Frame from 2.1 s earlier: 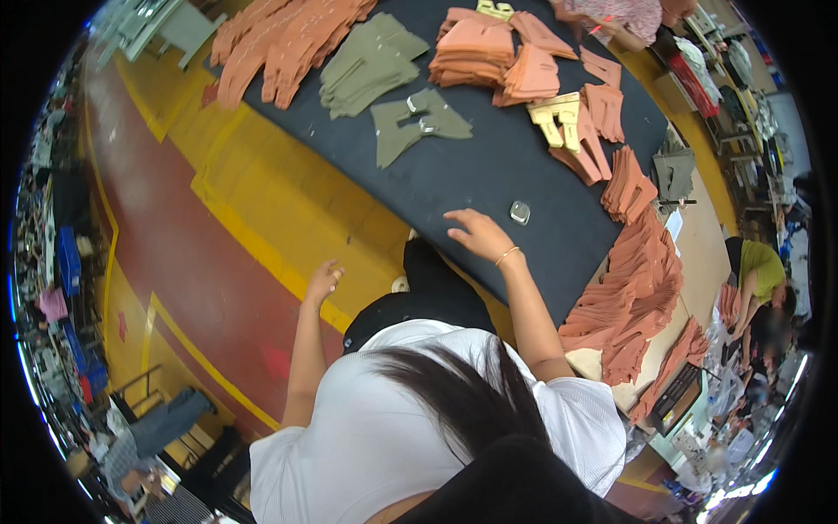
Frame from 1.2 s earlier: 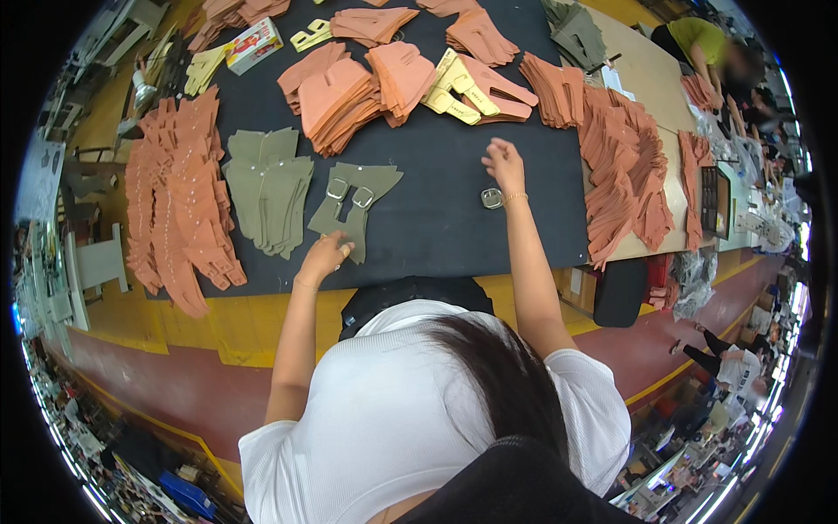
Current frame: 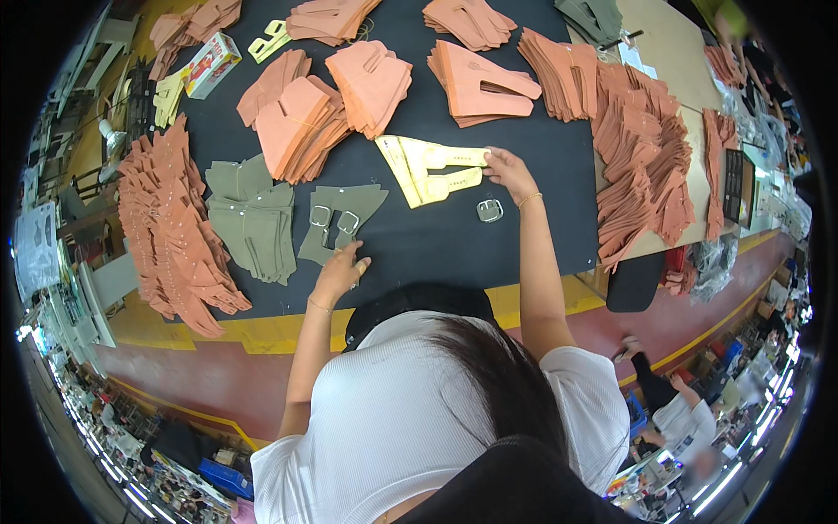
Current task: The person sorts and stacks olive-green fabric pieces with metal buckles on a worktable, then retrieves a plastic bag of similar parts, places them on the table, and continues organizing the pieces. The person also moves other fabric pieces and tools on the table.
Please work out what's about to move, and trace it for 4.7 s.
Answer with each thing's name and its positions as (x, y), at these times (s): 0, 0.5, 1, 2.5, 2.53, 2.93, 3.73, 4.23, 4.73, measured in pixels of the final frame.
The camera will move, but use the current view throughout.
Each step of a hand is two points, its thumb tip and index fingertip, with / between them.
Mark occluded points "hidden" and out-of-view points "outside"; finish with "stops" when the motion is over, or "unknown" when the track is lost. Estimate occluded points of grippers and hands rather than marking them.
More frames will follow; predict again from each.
yellow pattern templates: (429, 169) (437, 188) (274, 104) (286, 110) stops
stack of salmon fabric pieces: (469, 20) (469, 20) (469, 20) (463, 21) (462, 21) outside (476, 73) (482, 73) (494, 63)
left hand: (368, 260)/(359, 242) (373, 258)/(364, 241) (366, 252)/(356, 236) (411, 233)/(390, 179) (411, 232)/(391, 178) (408, 230)/(387, 175) (409, 225)/(390, 170) (404, 223)/(384, 169) (399, 233)/(374, 181)
right hand: (483, 154)/(481, 154) (487, 159)/(494, 161) (347, 91)/(343, 83) (453, 4)/outside (452, 4)/outside outside (466, 50)/(476, 19) (455, 78)/(462, 52) outside

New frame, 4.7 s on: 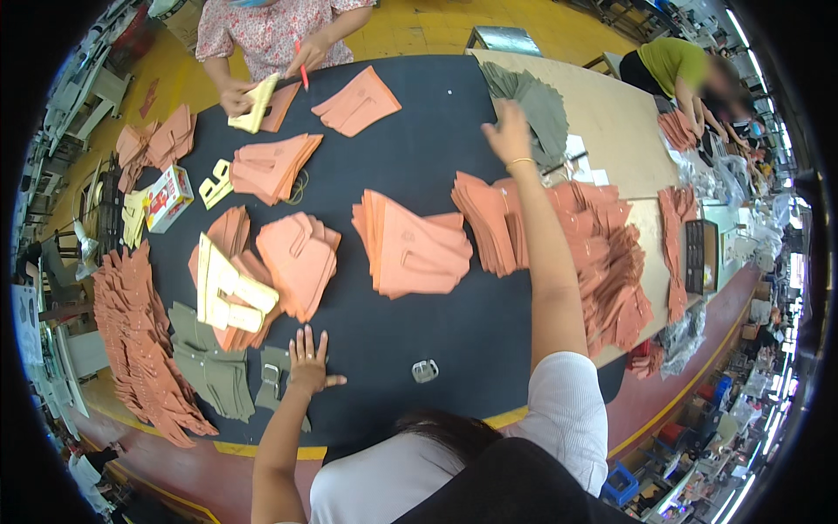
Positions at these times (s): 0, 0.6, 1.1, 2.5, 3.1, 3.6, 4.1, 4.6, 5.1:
bundle of olive-green fabric pieces: (542, 127) (523, 131) (529, 145) (513, 199) (406, 357) (398, 372) (410, 386) (407, 386) (439, 285)
left hand: (346, 382)/(321, 333) (339, 394)/(312, 346) (333, 391)/(307, 342) (340, 381)/(314, 334) (379, 339)/(401, 341) (367, 362)/(383, 361) (368, 374)/(380, 366) (401, 398)/(387, 359) (389, 276)/(392, 250)
right hand: (484, 126)/(502, 99) (519, 136)/(544, 115) (507, 166)/(541, 131) (487, 246)/(481, 253) (420, 365)/(391, 306) (396, 377)/(395, 325) (403, 383)/(407, 340) (397, 371)/(396, 330) (579, 270)/(553, 255)

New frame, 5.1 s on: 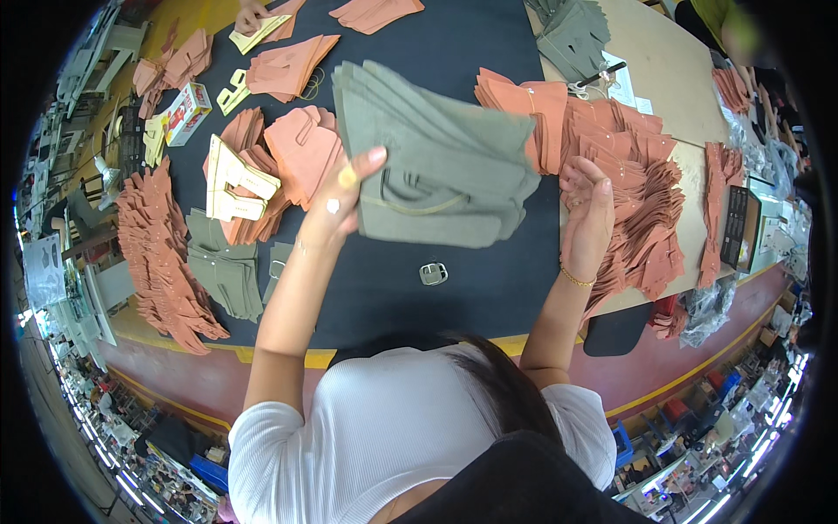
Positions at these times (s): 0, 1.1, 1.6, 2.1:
bundle of olive-green fabric pieces: (432, 160) (401, 131) (400, 117) (412, 145)
left hand: (381, 151)/(397, 134) (341, 146)/(361, 150) (357, 119)/(374, 112) (363, 119)/(397, 107)
right hand: (605, 179)/(578, 159) (457, 157)/(474, 132) (389, 123)/(403, 89) (408, 176)/(415, 132)

